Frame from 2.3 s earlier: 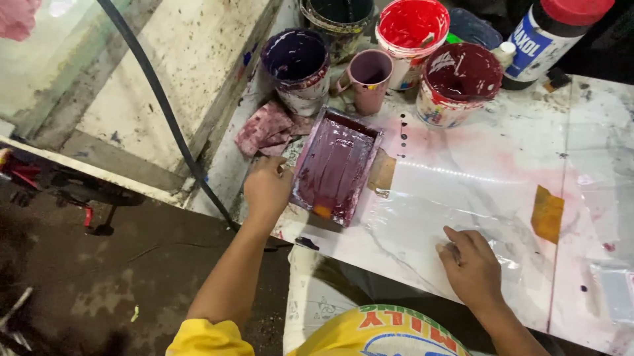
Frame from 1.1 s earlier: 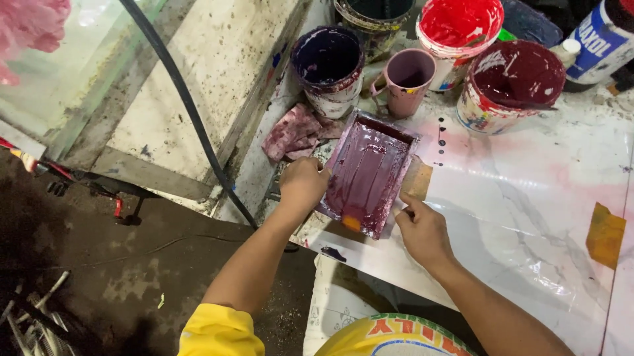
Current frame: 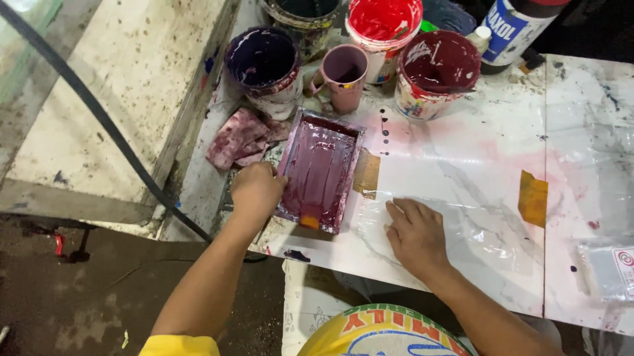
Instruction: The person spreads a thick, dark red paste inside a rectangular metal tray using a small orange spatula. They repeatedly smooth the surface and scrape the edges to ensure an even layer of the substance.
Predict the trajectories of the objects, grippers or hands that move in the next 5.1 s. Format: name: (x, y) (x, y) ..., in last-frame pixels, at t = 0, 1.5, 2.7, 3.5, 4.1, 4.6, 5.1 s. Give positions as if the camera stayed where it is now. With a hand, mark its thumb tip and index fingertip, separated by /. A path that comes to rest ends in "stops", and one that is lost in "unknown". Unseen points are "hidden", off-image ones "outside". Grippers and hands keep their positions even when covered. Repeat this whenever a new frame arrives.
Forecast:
rectangular metal tray of dark red paste: (319, 172) (320, 173) (448, 206) (494, 229) (506, 238) (500, 235) (484, 230)
small orange spatula: (310, 219) (309, 220) (439, 258) (488, 282) (497, 296) stops
left hand: (282, 182)/(273, 182) (279, 182)/(273, 181) (406, 215)/(391, 213) (442, 240)/(432, 238) (450, 245)/(440, 243) (450, 242)/(442, 242) (438, 239)/(428, 238)
right hand: (391, 225)/(387, 205) (502, 210)/(501, 198) (513, 268)/(505, 256) (542, 284)/(539, 278) (561, 289)/(554, 277) (529, 241)/(516, 242) (545, 298)/(538, 285)

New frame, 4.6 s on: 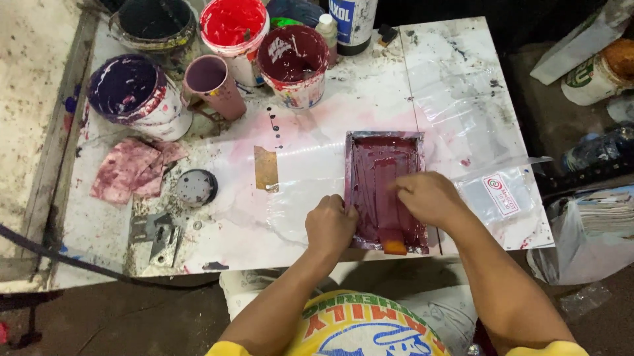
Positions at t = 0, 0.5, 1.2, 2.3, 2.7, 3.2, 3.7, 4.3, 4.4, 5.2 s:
right hand: (400, 189)/(395, 193) (433, 235)/(425, 226) (430, 236)/(427, 227) (433, 234)/(429, 230) (434, 235)/(430, 232) (445, 235)/(436, 229) (441, 232)/(426, 224) (442, 235)/(429, 227) (442, 237)/(430, 229) (437, 240)/(431, 231)

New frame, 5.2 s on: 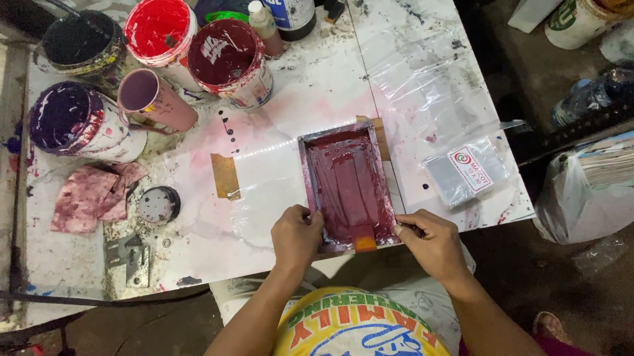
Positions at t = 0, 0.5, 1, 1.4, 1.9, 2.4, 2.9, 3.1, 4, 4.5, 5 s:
left hand: (317, 216)/(309, 217) (317, 216)/(309, 217) (317, 215)/(310, 217) (317, 215)/(309, 217) (319, 216)/(311, 219) (318, 216)/(310, 217) (322, 215)/(309, 231) (320, 215)/(308, 230) (269, 231)/(267, 226) (310, 234)/(300, 202) (324, 235)/(313, 197)
right hand: (401, 228)/(394, 219) (401, 226)/(394, 218) (400, 225)/(394, 216) (402, 225)/(393, 217) (396, 228)/(387, 208) (395, 228)/(392, 212) (396, 230)/(394, 212) (395, 228)/(396, 212) (359, 257)/(359, 244) (350, 254)/(345, 246) (352, 248)/(346, 243)

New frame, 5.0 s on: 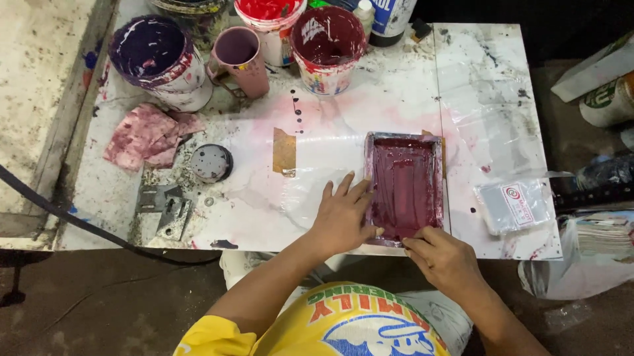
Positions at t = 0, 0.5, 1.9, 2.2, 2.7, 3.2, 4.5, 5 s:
left hand: (382, 230)/(375, 192) (356, 209)/(361, 187) (375, 193)/(361, 195) (372, 195)/(359, 198) (371, 199)/(358, 201) (369, 199)/(358, 201) (370, 199)/(366, 193) (366, 199)/(364, 194)
right hand: (408, 248)/(404, 241) (423, 247)/(424, 229) (439, 231)/(441, 225) (441, 234)/(442, 225) (445, 231)/(443, 223) (444, 231)/(443, 223) (441, 233)/(442, 219) (469, 226)/(466, 226)

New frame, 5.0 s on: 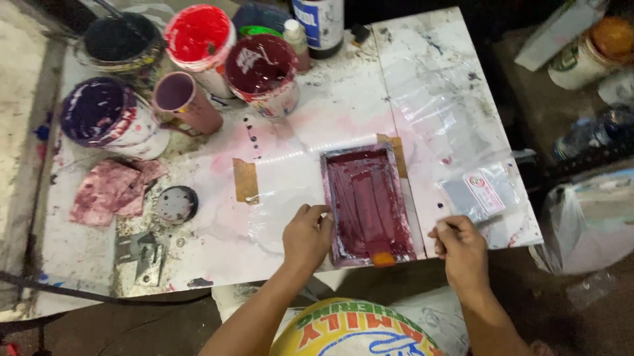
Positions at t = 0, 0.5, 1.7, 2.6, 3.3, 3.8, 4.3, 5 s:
small orange spatula: (381, 255) (381, 255) (381, 255) (381, 255) (380, 252) (378, 249) (376, 243) (371, 162)
tub of dark red paste: (263, 74) (263, 74) (278, 103) (272, 94) (266, 94) stops
left hand: (329, 215)/(329, 209) (255, 152)/(253, 143) (209, 122)/(242, 101) (219, 95)/(250, 81) (332, 253)/(327, 226) (350, 254)/(334, 211) (351, 262)/(336, 214) (339, 263)/(334, 216)
right hand: (440, 225)/(437, 225) (408, 197)/(407, 189) (354, 89)/(315, 91) (325, 67)/(297, 83) (384, 267)/(381, 243) (376, 264)/(375, 254) (377, 251)/(373, 243) (365, 164)/(372, 161)

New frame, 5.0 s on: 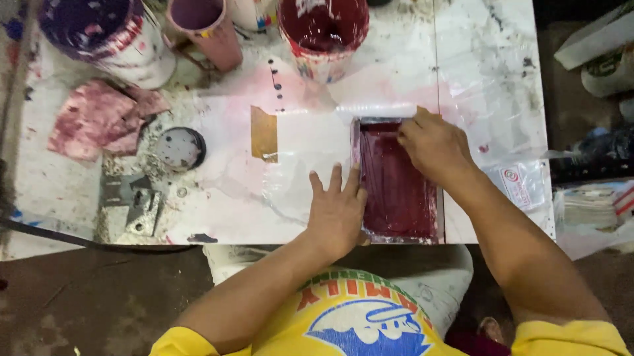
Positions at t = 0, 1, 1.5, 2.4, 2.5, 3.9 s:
small orange spatula: (404, 136) (402, 224) (400, 218) (396, 153) (394, 164) (396, 159)
right hand: (400, 138)/(407, 135) (404, 219)/(418, 232) (398, 208)/(395, 205) (395, 157)/(402, 160) (394, 176)/(401, 182) (394, 164)/(404, 169)

